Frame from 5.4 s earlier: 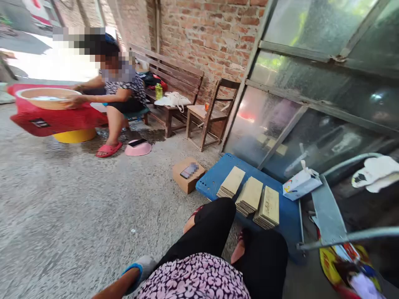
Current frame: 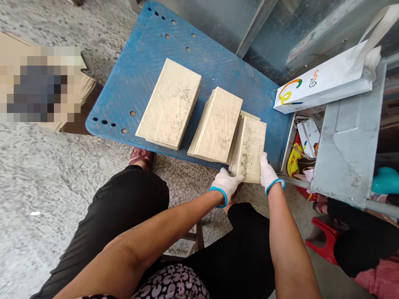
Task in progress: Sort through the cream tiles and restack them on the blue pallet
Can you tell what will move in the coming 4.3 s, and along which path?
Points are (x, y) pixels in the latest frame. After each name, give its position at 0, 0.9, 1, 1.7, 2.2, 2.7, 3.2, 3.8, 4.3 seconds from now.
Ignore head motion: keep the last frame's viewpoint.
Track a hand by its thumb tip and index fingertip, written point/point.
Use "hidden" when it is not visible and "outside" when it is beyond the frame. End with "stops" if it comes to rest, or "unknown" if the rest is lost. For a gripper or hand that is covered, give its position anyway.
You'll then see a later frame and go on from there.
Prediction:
bunch of cream tiles: (251, 149) (252, 151) (251, 150) (249, 182) (232, 205) (216, 219) (221, 188) (225, 181) (224, 182)
left hand: (241, 177)/(230, 177) (246, 176)/(240, 180) (245, 176)/(238, 180) (260, 176)/(256, 158) (223, 221)/(222, 201) (210, 231)/(219, 208) (186, 239)/(195, 222) (191, 222)/(194, 217) (191, 223)/(194, 216)
right hand: (262, 153)/(251, 162) (263, 143)/(250, 148) (260, 144)/(249, 151) (257, 191)/(254, 176) (239, 219)/(247, 184) (215, 228)/(219, 214) (228, 199)/(232, 191) (233, 190)/(237, 184) (232, 191)/(236, 183)

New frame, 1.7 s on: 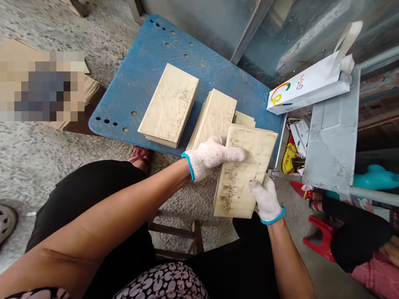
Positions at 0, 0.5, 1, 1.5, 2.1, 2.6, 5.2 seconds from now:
bunch of cream tiles: (243, 170) (228, 195) (213, 210) (217, 184) (221, 177) (220, 177) (224, 174)
thin bunch of cream tiles: (245, 120) (245, 120) (245, 120) (245, 120) (245, 120) (245, 120) (237, 139)
left hand: (251, 160)/(249, 149) (220, 210)/(219, 193) (208, 221)/(216, 201) (184, 229)/(193, 214) (190, 213)/(192, 209) (189, 214)/(193, 209) unknown
right hand: (250, 179)/(248, 167) (235, 207)/(242, 176) (212, 219)/(217, 206) (226, 194)/(229, 187) (229, 186)/(233, 180) (229, 186)/(233, 179) (249, 152)/(245, 159)

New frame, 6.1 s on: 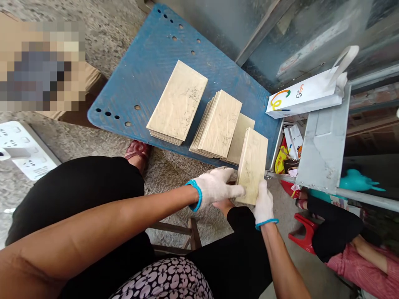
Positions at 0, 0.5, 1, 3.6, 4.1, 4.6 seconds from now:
thin bunch of cream tiles: (252, 166) (223, 193) (227, 216) hidden hidden hidden
left hand: (244, 192)/(240, 183) (235, 188)/(230, 184) (221, 223)/(229, 218) (238, 174)/(232, 167) (243, 165)/(240, 158) (250, 163)/(240, 154)
right hand: (262, 180)/(250, 181) (242, 207)/(244, 197) (237, 225)/(232, 216) (245, 157)/(241, 156) (250, 152)/(248, 156) (254, 145)/(247, 151)

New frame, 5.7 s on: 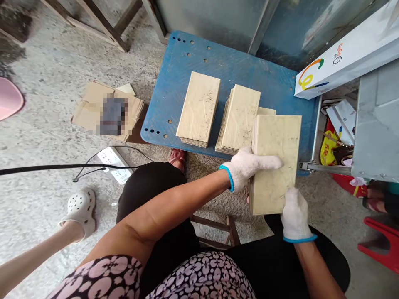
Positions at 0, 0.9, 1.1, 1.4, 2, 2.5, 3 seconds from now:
bunch of cream tiles: (276, 164) (255, 220) (254, 220) (245, 193) (245, 186) (246, 185) (247, 183)
right hand: (290, 190)/(279, 189) (259, 226)/(256, 213) (257, 224)/(255, 216) (250, 201)/(254, 196) (252, 193)/(251, 188) (252, 190)/(252, 185) (253, 189)/(254, 183)

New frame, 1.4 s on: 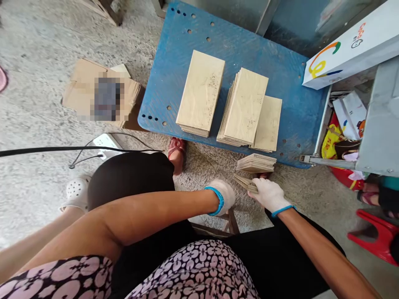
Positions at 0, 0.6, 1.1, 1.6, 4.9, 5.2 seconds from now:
bunch of cream tiles: (246, 184) (245, 176) (247, 175) (248, 173) (263, 172) (263, 172)
right hand: (251, 191)/(254, 187) (252, 183)/(251, 179) (253, 181)/(253, 176) (254, 179)/(255, 174) (270, 130)/(270, 136) (274, 128)/(273, 136)

